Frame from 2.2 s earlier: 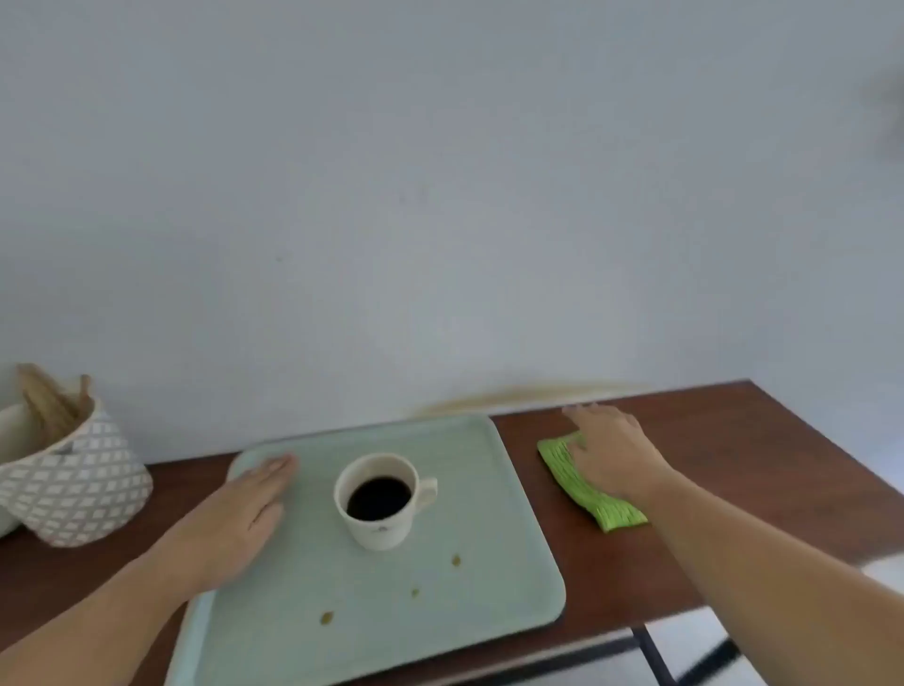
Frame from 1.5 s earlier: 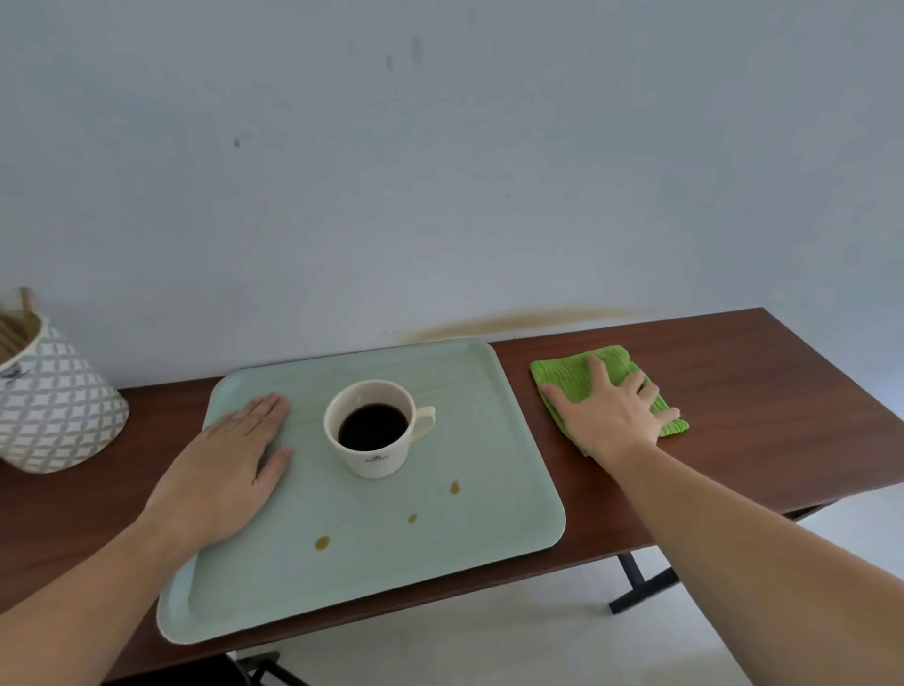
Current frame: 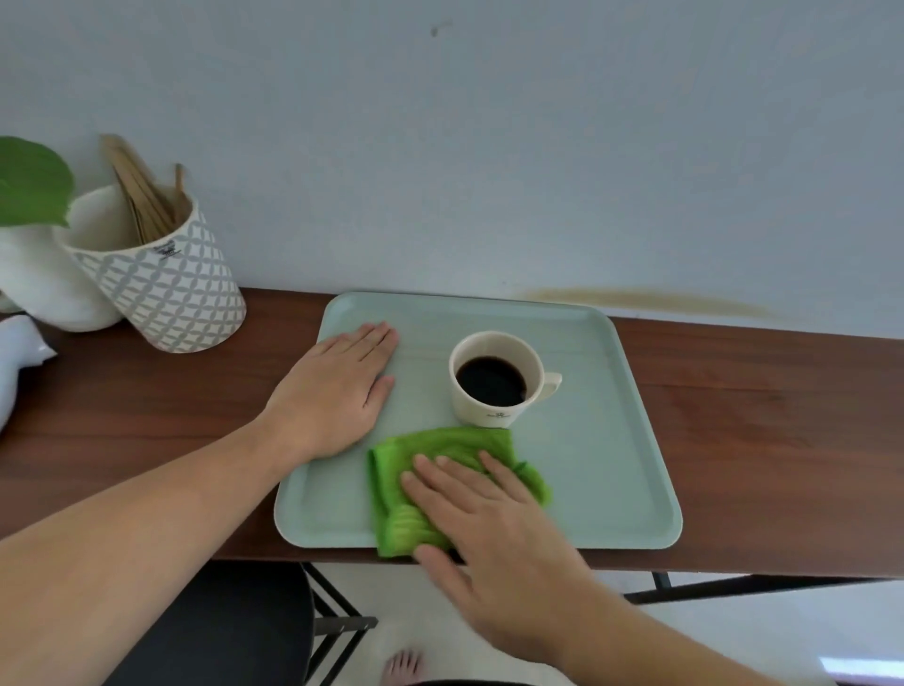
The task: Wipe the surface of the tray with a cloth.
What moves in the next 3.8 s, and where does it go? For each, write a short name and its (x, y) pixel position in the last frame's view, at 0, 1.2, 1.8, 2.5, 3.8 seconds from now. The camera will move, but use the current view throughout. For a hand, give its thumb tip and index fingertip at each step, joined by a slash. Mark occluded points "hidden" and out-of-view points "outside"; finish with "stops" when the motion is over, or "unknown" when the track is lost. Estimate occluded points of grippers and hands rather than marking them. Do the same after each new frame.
green cloth: (449, 489) (448, 509) (538, 321) (487, 479) (704, 392)
left hand: (390, 374)/(392, 329) (395, 378)/(401, 336) (398, 378)/(406, 330) (393, 381)/(401, 338) (385, 397)/(373, 345)
right hand: (418, 544)/(405, 468) (434, 589)/(409, 527) (517, 353)/(494, 316) (447, 541)/(431, 489) (634, 453)/(658, 456)

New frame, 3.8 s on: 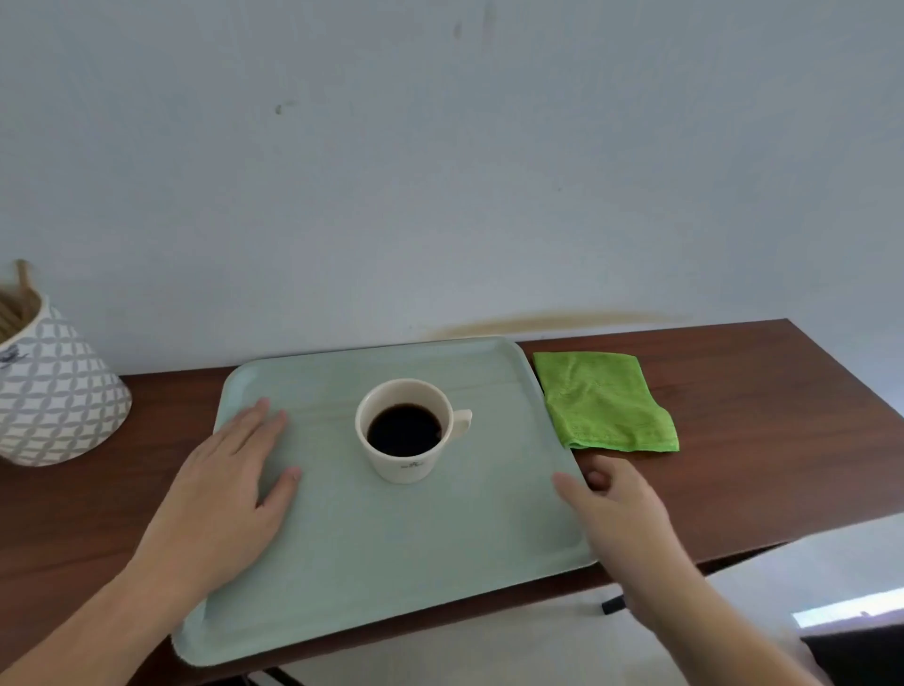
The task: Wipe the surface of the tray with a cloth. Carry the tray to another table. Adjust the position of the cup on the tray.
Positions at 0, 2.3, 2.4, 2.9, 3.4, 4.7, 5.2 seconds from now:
pale green tray: (388, 492) outside outside outside outside outside outside
white cup of coffee: (405, 430) outside outside outside outside outside outside
left hand: (295, 468)/(279, 414) outside outside outside outside outside outside
right hand: (551, 475)/(578, 471) outside outside outside outside outside outside

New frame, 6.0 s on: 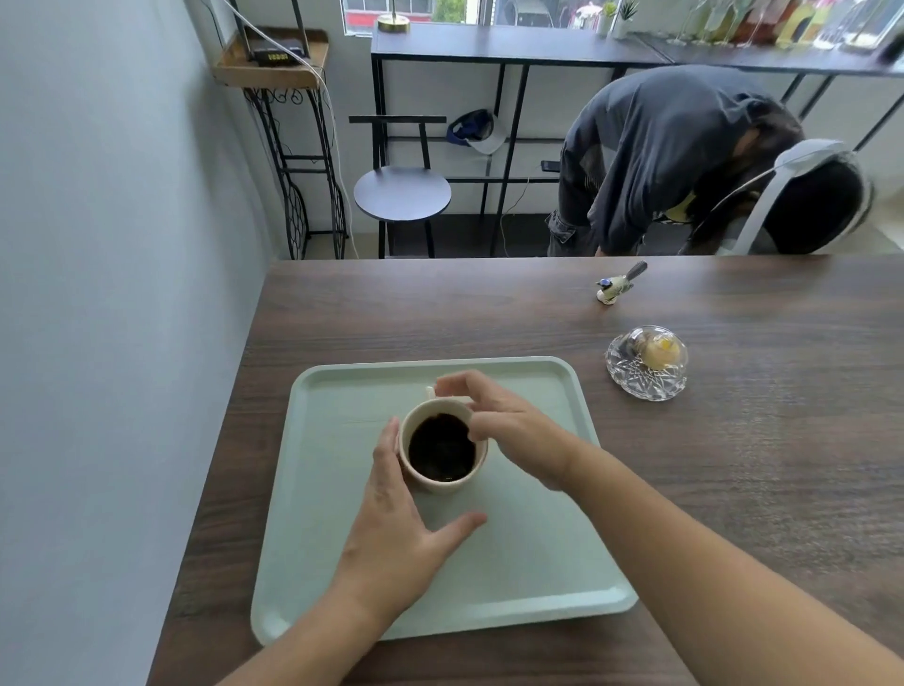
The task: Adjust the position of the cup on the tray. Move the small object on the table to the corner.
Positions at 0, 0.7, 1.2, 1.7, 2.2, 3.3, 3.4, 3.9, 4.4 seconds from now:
small bird figurine: (614, 286) (614, 286) (614, 286) (614, 286) (614, 286) (614, 286) (614, 286) (619, 283) (417, 276)
glass dish with small ornaments: (647, 362) (647, 362) (647, 362) (647, 362) (647, 362) (640, 354) (636, 353) (636, 349) (561, 304)
left hand: (487, 516)/(399, 415) (472, 493)/(430, 411) (415, 481)/(434, 434) (448, 520)/(431, 445) (429, 525)/(402, 443) (598, 299)/(584, 272) (610, 287)/(593, 259) (619, 294)/(609, 288) (426, 288)/(420, 260)
right hand: (471, 431)/(440, 394) (489, 386)/(470, 412) (507, 415)/(490, 437) (510, 420)/(492, 442) (543, 421)/(520, 431) (597, 358)/(656, 320) (600, 362)/(650, 320) (611, 373)/(659, 325) (540, 337)/(574, 285)

